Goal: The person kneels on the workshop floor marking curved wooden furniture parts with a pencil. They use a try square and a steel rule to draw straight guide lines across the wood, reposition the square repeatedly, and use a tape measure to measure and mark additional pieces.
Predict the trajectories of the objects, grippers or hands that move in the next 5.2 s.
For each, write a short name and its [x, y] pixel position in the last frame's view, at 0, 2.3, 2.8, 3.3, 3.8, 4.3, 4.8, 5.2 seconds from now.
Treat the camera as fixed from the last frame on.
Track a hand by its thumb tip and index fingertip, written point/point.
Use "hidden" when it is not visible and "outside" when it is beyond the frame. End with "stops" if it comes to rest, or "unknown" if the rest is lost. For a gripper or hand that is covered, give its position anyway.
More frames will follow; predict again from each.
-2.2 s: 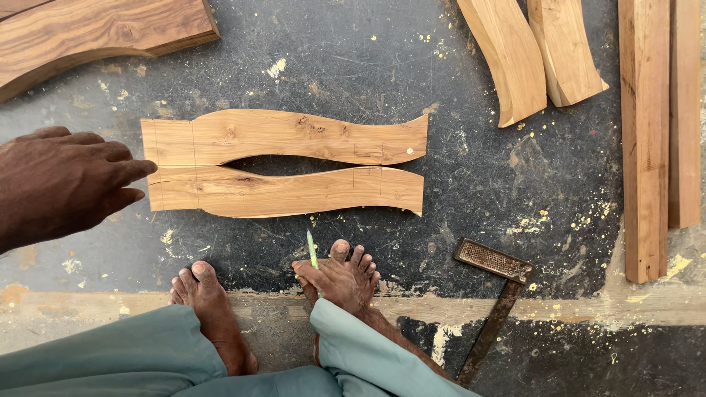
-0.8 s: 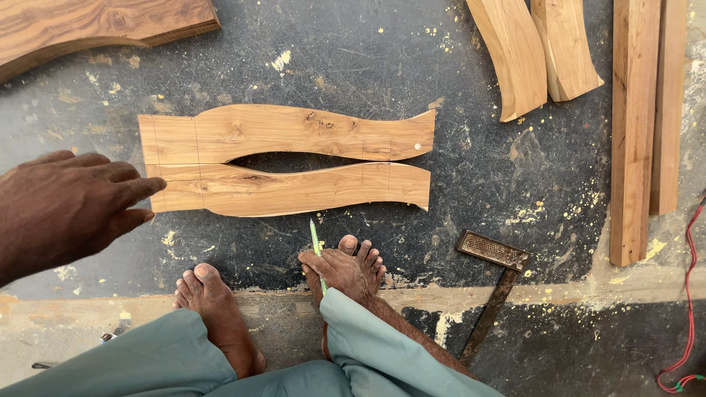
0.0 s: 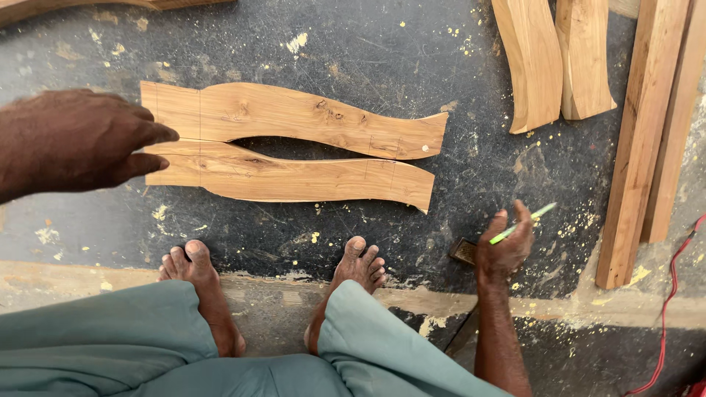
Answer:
green pen: [522, 224] [551, 130] [553, 137] [591, 145] [619, 45] outside [455, 136] outside
blue and white tape measure: hidden hidden [201, 265] [199, 264] [200, 264] [283, 239] [413, 222] [374, 188]
left hand: [159, 170]/[159, 137] [117, 250]/[84, 266] [217, 262]/[190, 251] [212, 256]/[188, 250] [210, 254]/[190, 251] [293, 223]/[246, 220] [434, 212]/[395, 203] [379, 174]/[372, 178]
right hand: [504, 211]/[516, 201] [531, 137]/[535, 119] [532, 145]/[537, 128] [577, 150]/[577, 138] [594, 70]/[612, 35] [485, 2]/outside [458, 171]/[449, 157] [410, 19]/[413, 10]

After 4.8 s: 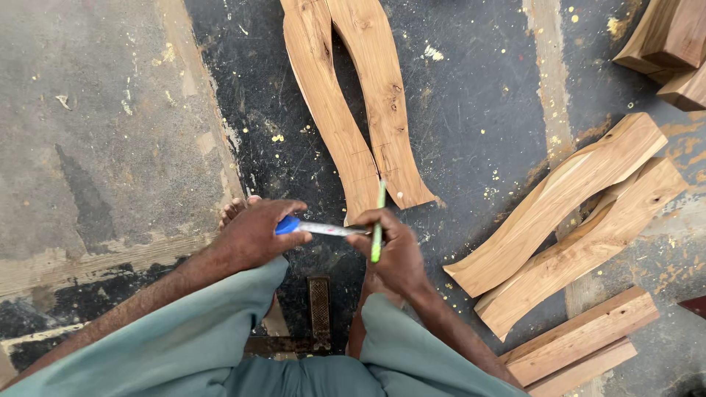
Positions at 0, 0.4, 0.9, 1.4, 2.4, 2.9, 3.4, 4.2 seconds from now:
green pen: [378, 222] [472, 130] [469, 131] [466, 121] [468, 120] [468, 121] [471, 135] [472, 136]
blue and white tape measure: [288, 226] [303, 185] [304, 185] [303, 171] [305, 172] [305, 172] [307, 184] [309, 185]
left hand: [306, 241]/[299, 207] [318, 181]/[312, 180] [319, 182]/[311, 180] [315, 167]/[308, 166] [317, 167]/[311, 165] [318, 167]/[312, 166] [322, 182]/[315, 184] [323, 184]/[316, 183]
right hand: [351, 239]/[360, 227] [446, 145]/[453, 145] [444, 140]/[448, 136] [440, 127]/[444, 119] [442, 125]/[446, 117] [442, 125]/[447, 118] [447, 141]/[451, 132] [447, 142]/[451, 134]

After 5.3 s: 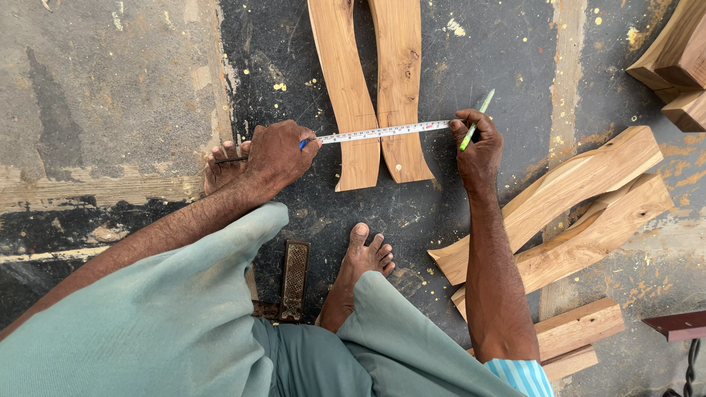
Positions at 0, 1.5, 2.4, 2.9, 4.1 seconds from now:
green pen: [477, 120] [423, 142] [424, 143] [418, 143] [288, 291]
rusty metal try square: [290, 297] [290, 297] [290, 297] [290, 297] [275, 308]
blue and white tape measure: [303, 144] [240, 161] [241, 161] [241, 161] [169, 151]
left hand: [318, 144]/[310, 146] [241, 133]/[247, 137] [241, 131]/[249, 137] [241, 131]/[249, 137] [169, 116]/[137, 94]
right hand: [450, 121]/[455, 116] [401, 140]/[398, 133] [399, 140]/[397, 134] [395, 140]/[393, 133] [298, 278]/[294, 269]

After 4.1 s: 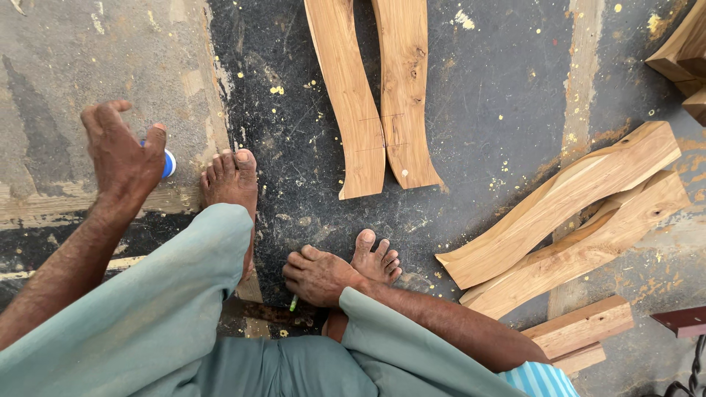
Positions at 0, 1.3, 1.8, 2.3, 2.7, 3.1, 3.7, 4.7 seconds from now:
green pen: [295, 301] [421, 226] [406, 220] [403, 210] [400, 213] [398, 214] [401, 213] [448, 228]
rusty metal try square: [281, 315] [362, 199] [367, 197] [364, 192] [364, 192] [363, 194] [365, 194] [369, 192]
left hand: [162, 127]/[125, 105] [344, 222]/[345, 213] [391, 185]/[377, 119] [375, 179]/[367, 117] [375, 179]/[365, 119] stops
right hand: [304, 287]/[300, 277] [380, 219]/[370, 204] [377, 211]/[371, 206] [375, 206]/[373, 204] [375, 206]/[379, 193] [374, 207]/[377, 192] [378, 206]/[380, 192] [437, 209]/[423, 211]

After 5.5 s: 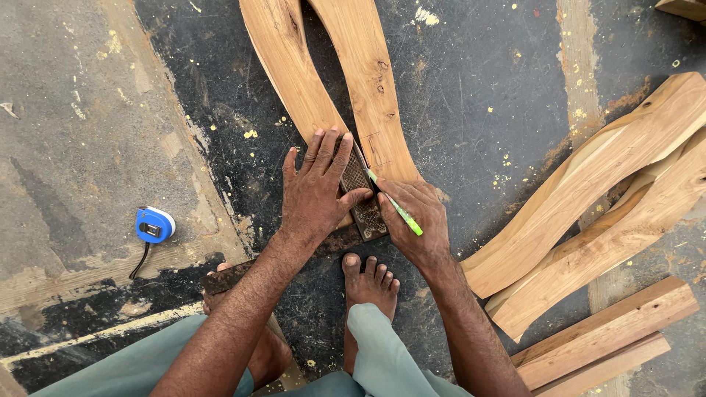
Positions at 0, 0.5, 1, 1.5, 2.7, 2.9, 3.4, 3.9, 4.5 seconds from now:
green pen: [394, 203] [391, 188] [391, 179] [389, 183] [410, 231] stops
right hand: [380, 197]/[380, 179] [377, 184]/[377, 168] [375, 177]/[375, 163] [373, 177]/[372, 163] [380, 230]/[378, 217] stops

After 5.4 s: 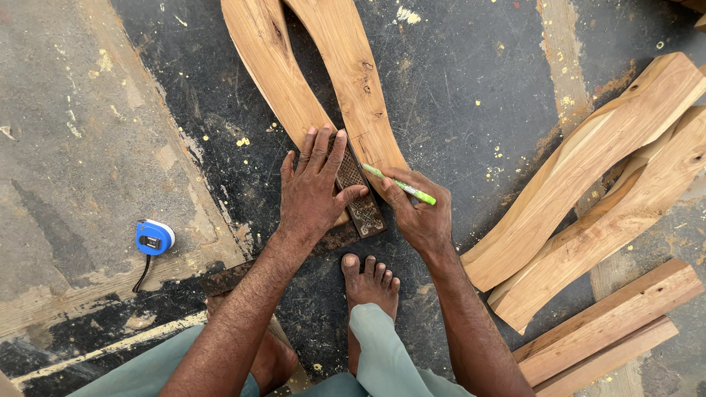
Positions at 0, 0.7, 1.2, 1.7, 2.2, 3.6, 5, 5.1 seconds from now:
green pen: [398, 184] [387, 169] [394, 181] [391, 227] [339, 241] [327, 169] [413, 250] [401, 250]
rusty metal try square: [359, 213] [358, 212] [357, 210] [356, 213] [234, 222] [68, 219] stops
curved wooden leg: [291, 98] [291, 98] [291, 98] [291, 98] [291, 98] [271, 90] [331, 114] [331, 113]
curved wooden leg with knots and white dot: [354, 71] [354, 71] [354, 71] [354, 71] [354, 71] [335, 57] [393, 85] [393, 85]
left hand: [366, 193]/[343, 137] [365, 194]/[344, 139] [366, 193]/[343, 137] [354, 190]/[322, 136] [229, 272]/[215, 253] [207, 84]/[295, 34] [280, 8]/outside outside
right hand: [385, 185]/[387, 171] [374, 171]/[374, 160] [380, 181]/[378, 168] [376, 235]/[379, 235] [327, 261]/[325, 248] [290, 203]/[351, 141] [389, 248]/[433, 249] [368, 251]/[442, 249]

